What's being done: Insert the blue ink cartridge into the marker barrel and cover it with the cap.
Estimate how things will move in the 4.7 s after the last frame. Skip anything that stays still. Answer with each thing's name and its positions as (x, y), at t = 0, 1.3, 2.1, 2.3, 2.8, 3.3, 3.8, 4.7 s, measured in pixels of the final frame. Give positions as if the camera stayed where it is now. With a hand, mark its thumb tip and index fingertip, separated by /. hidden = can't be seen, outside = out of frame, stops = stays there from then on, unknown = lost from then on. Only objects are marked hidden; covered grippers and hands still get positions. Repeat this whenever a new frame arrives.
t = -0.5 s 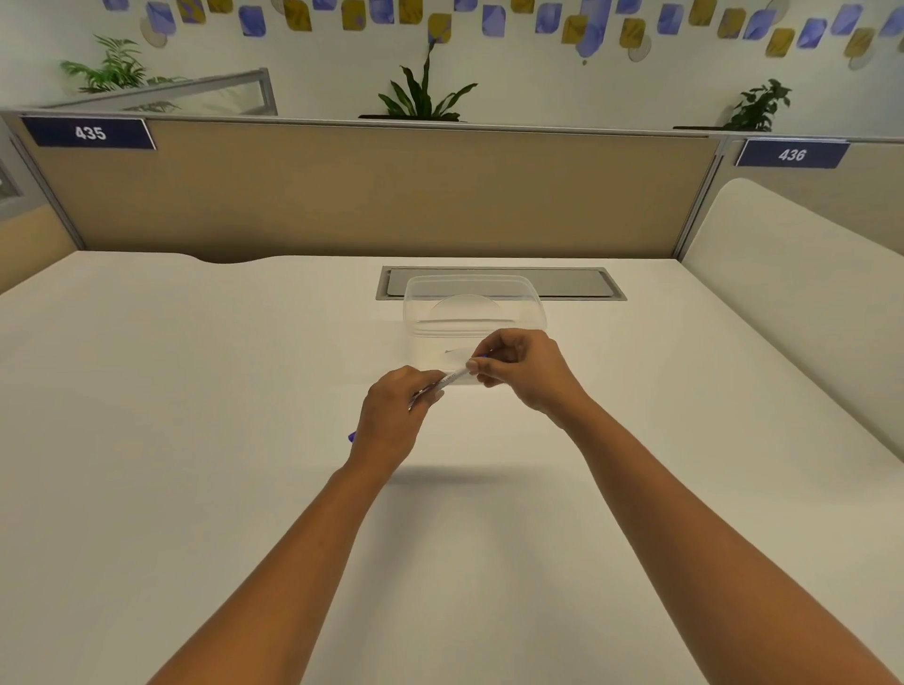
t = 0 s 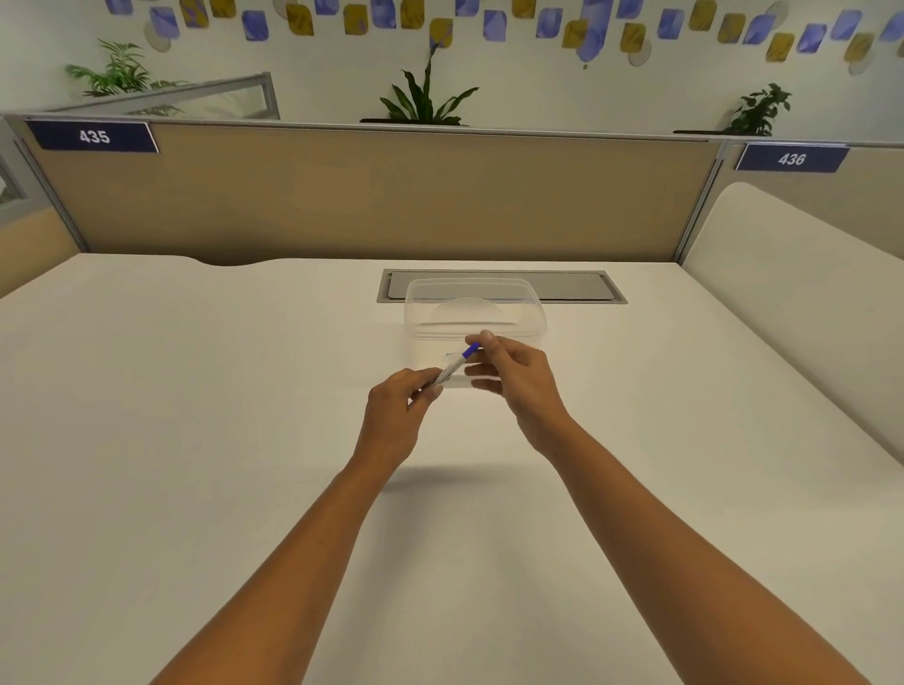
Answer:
white marker with blue cap: (432, 386) (436, 383) (416, 386) (415, 386) (446, 370) (479, 392) (501, 391) (504, 385)
left hand: (437, 384)/(445, 370) (449, 376)/(461, 371) (450, 368)/(452, 368) (452, 372)/(453, 367) (452, 351)/(462, 367) (453, 360)/(464, 346) (501, 420)/(496, 416) (498, 410)/(498, 408)
right hand: (483, 333)/(462, 343) (485, 347)/(473, 341) (482, 361)/(473, 368) (480, 365)/(474, 379) (457, 353)/(446, 350) (478, 346)/(462, 357) (523, 313)/(519, 364) (531, 312)/(520, 355)

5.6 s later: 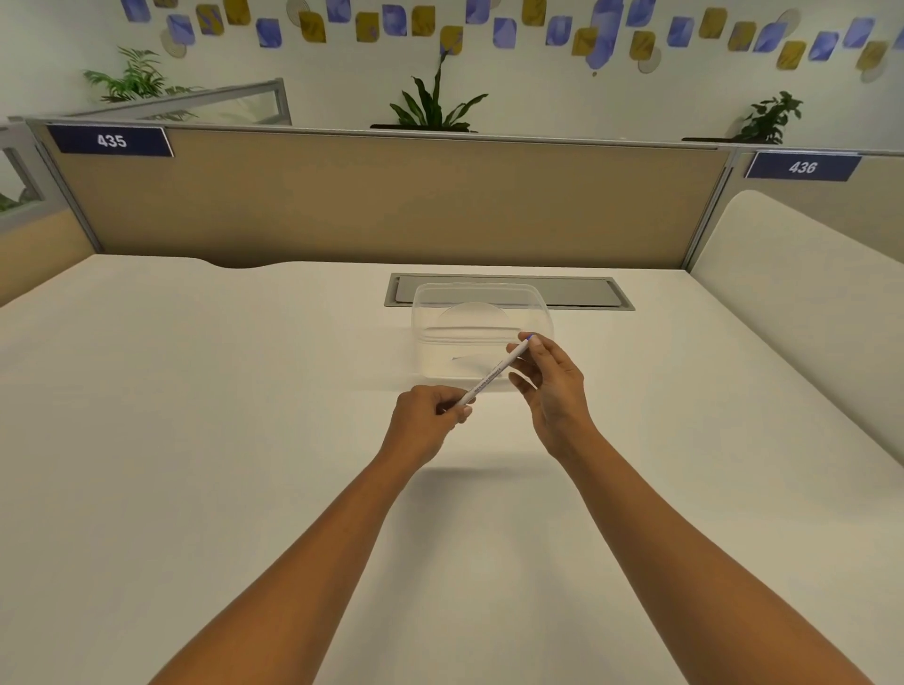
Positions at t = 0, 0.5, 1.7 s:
white marker with blue cap: (480, 386) (480, 386) (485, 423)
left hand: (466, 404)/(471, 394) (468, 399)/(476, 397) (429, 441)/(413, 415)
right hand: (530, 340)/(517, 337) (496, 360)/(515, 337) (491, 443)/(509, 456)

